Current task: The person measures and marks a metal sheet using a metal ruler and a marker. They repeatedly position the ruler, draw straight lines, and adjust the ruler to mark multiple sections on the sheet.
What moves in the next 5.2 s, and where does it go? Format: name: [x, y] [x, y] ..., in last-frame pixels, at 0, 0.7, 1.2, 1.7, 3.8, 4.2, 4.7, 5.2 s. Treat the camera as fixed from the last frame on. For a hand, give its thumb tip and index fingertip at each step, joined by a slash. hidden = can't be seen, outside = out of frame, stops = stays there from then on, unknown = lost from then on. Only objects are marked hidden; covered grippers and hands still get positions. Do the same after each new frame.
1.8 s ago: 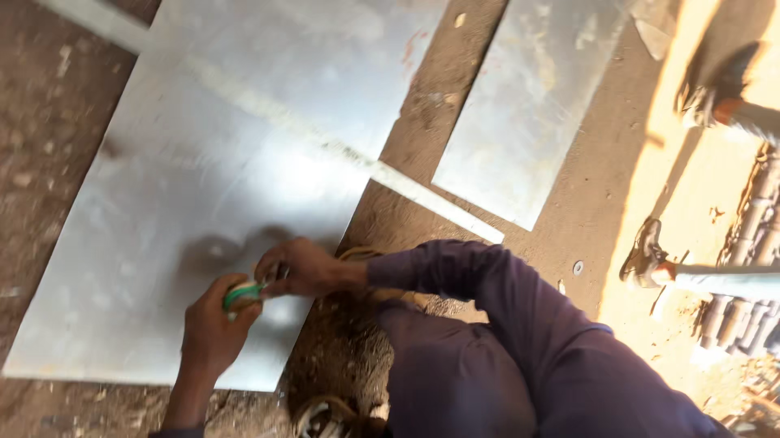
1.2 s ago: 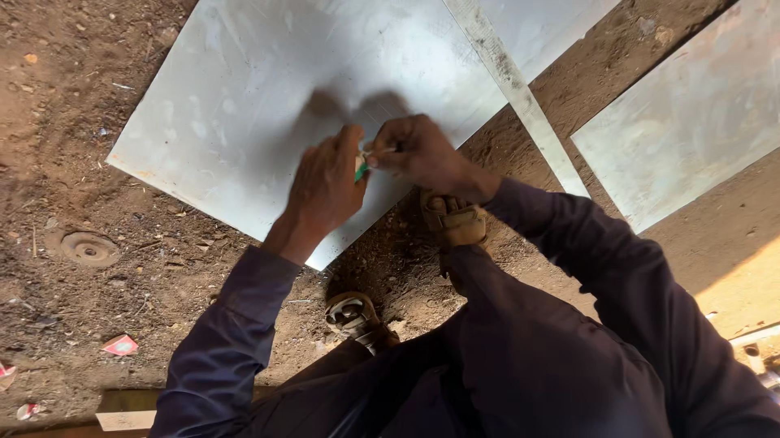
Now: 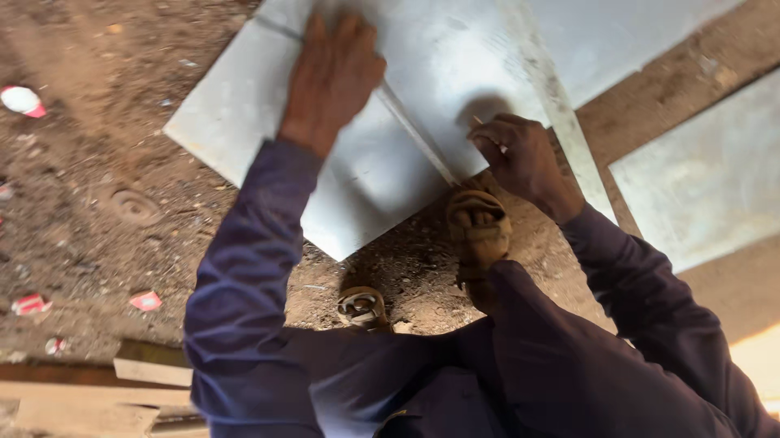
green and white tape measure: [385, 95] outside outside outside hidden outside outside outside
white chalk marker: [483, 127] [440, 152] [370, 74] [359, 41] [361, 56] [358, 59] [356, 50] [363, 55]
left hand: [372, 69]/[365, 76] outside outside outside unknown
right hand: [477, 138]/[473, 137] [436, 156]/[428, 135] [370, 76]/[362, 54] [360, 46]/[359, 30] [361, 58]/[361, 51] [358, 61]/[359, 53] [356, 56]/[359, 49] [360, 56]/[369, 60]

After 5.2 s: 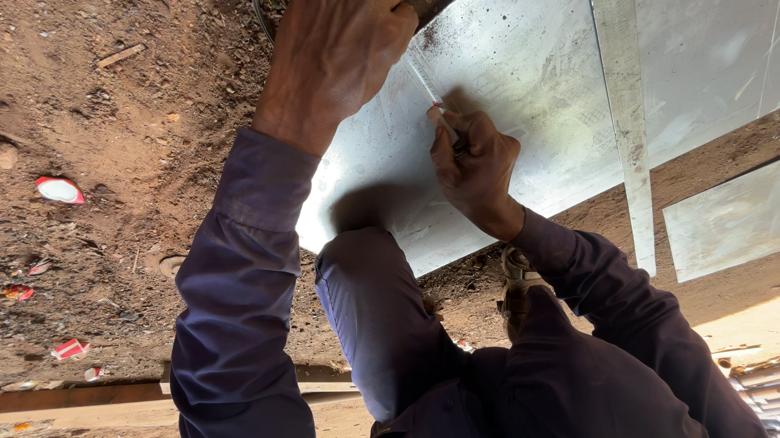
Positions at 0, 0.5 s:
white chalk marker: [442, 123] [402, 190]
right hand: [439, 124]/[449, 129] [400, 194]/[408, 188]

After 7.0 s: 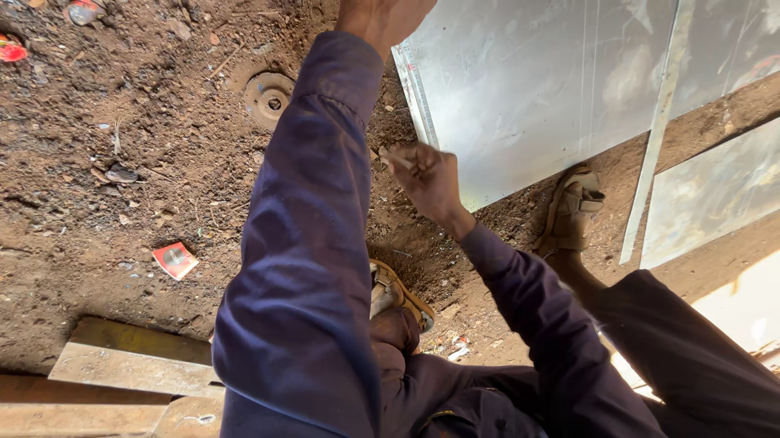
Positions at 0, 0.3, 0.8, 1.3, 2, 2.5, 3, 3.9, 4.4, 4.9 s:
green and white tape measure: hidden hidden [408, 52] [398, 53] [387, 167] [336, 200] [326, 211] [326, 191] [381, 219] [421, 239]
long steel ruler: [669, 79] [669, 79] [669, 79] [669, 79] [669, 79] [669, 79] [669, 79] [669, 79] [683, 54] [694, 36]
white chalk marker: [395, 158] [418, 183] [573, 184] [518, 128] [454, 62] [416, 56] [417, 54] hidden hidden hidden
right hand: [394, 159]/[393, 159] [419, 185]/[418, 188] [576, 190]/[573, 187] [533, 151]/[531, 147] [447, 64]/[444, 62] [419, 59]/[415, 55] [419, 57]/[415, 51] [588, 8]/[582, 6] [635, 69]/[660, 47] [673, 62]/[665, 57]

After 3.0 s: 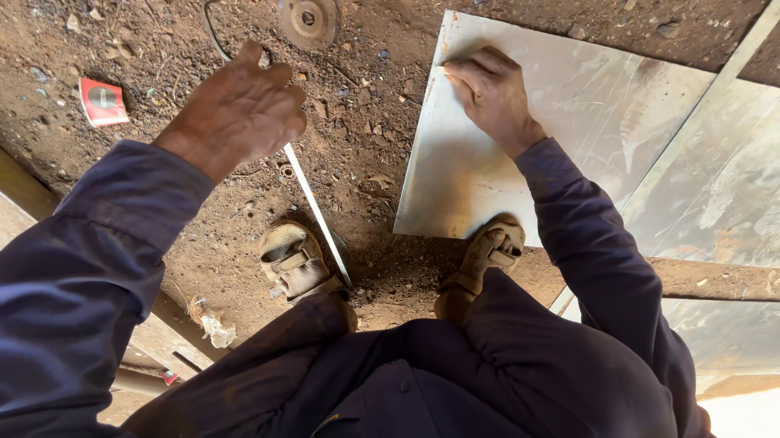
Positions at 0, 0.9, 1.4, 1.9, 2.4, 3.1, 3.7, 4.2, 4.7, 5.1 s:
green and white tape measure: [289, 150] [296, 131] [333, 191] [362, 236] stops
long steel ruler: [684, 136] [684, 136] [619, 201] [638, 194] [655, 154] [570, 111] [579, 125] [575, 130] [577, 137] [576, 131]
white chalk marker: [448, 72] hidden hidden hidden hidden hidden [640, 119] [671, 120] [673, 116] [676, 113]
left hand: [258, 109]/[250, 107] [272, 109]/[282, 106] [330, 217]/[323, 204] [391, 210]/[397, 209] [488, 95]/[541, 83] [404, 114]/[396, 74] [436, 118]/[410, 91] [440, 149]/[421, 125] [445, 166]/[428, 140] [443, 156]/[423, 127]
right hand: [449, 76]/[448, 68] [594, 125]/[591, 120] [600, 202]/[625, 196] [628, 214]/[624, 207] [659, 185]/[651, 186] [576, 124]/[576, 102] [608, 141]/[623, 127] [629, 136]/[646, 119] [640, 134]/[655, 119] [637, 132]/[652, 117]

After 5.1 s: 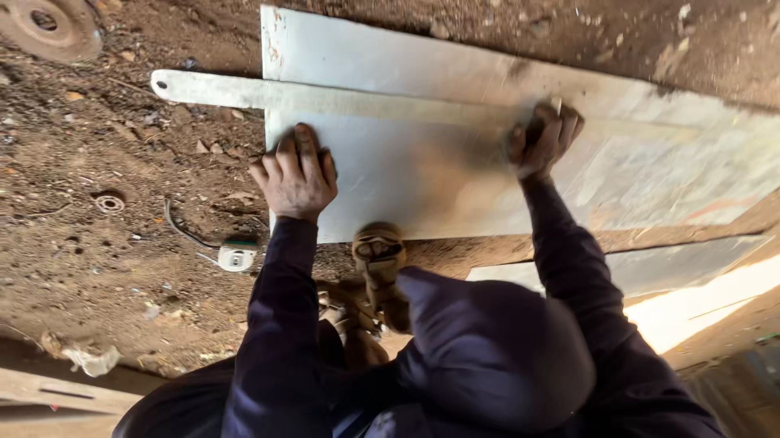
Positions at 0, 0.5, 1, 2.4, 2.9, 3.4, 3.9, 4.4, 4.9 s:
long steel ruler: [469, 114] [476, 74] [476, 74] [574, 200] [519, 82] [493, 90] [497, 89] [502, 93] [482, 102]
white chalk marker: [556, 106] [527, 177] [501, 241] hidden hidden [556, 95] [557, 96] [556, 91] [551, 98]
left hand: [326, 151]/[296, 121] [322, 124]/[302, 90] [328, 125]/[315, 89] [531, 187]/[497, 133] [443, 183]/[466, 142] [339, 76]/[322, 53] [320, 74]/[267, 52] [311, 77]/[261, 57] [302, 86]/[250, 62]
right hand: [521, 124]/[537, 106] [413, 268]/[409, 262] [500, 257]/[499, 249] unknown

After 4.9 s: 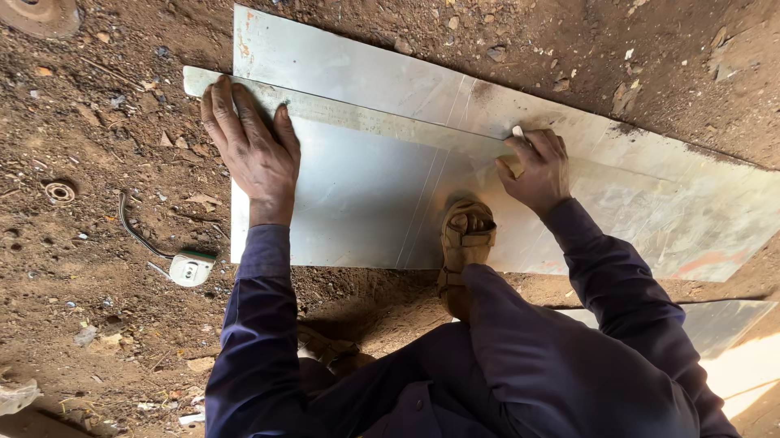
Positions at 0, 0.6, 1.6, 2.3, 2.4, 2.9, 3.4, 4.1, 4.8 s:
long steel ruler: [457, 141] [456, 143] [466, 159] [447, 167] [445, 167] [469, 146] [460, 134] [455, 120] [464, 135]
white chalk marker: [518, 133] [517, 134] [510, 145] [516, 156] [518, 153] [524, 138] [527, 130] [529, 123] [521, 129]
left hand: [279, 105]/[233, 81] [278, 106]/[232, 83] [257, 126]/[216, 99] [269, 137]/[232, 115] [272, 135]/[238, 112] [290, 118]/[249, 95] [292, 108]/[248, 73] [293, 94]/[254, 63] [281, 104]/[256, 78]
right hand: [501, 160]/[508, 141] [501, 162]/[508, 142] [495, 168]/[504, 151] [496, 174]/[506, 161] [497, 172]/[507, 158] [502, 160]/[514, 145] [503, 153]/[517, 137] [505, 145]/[522, 130] [499, 153]/[513, 137]

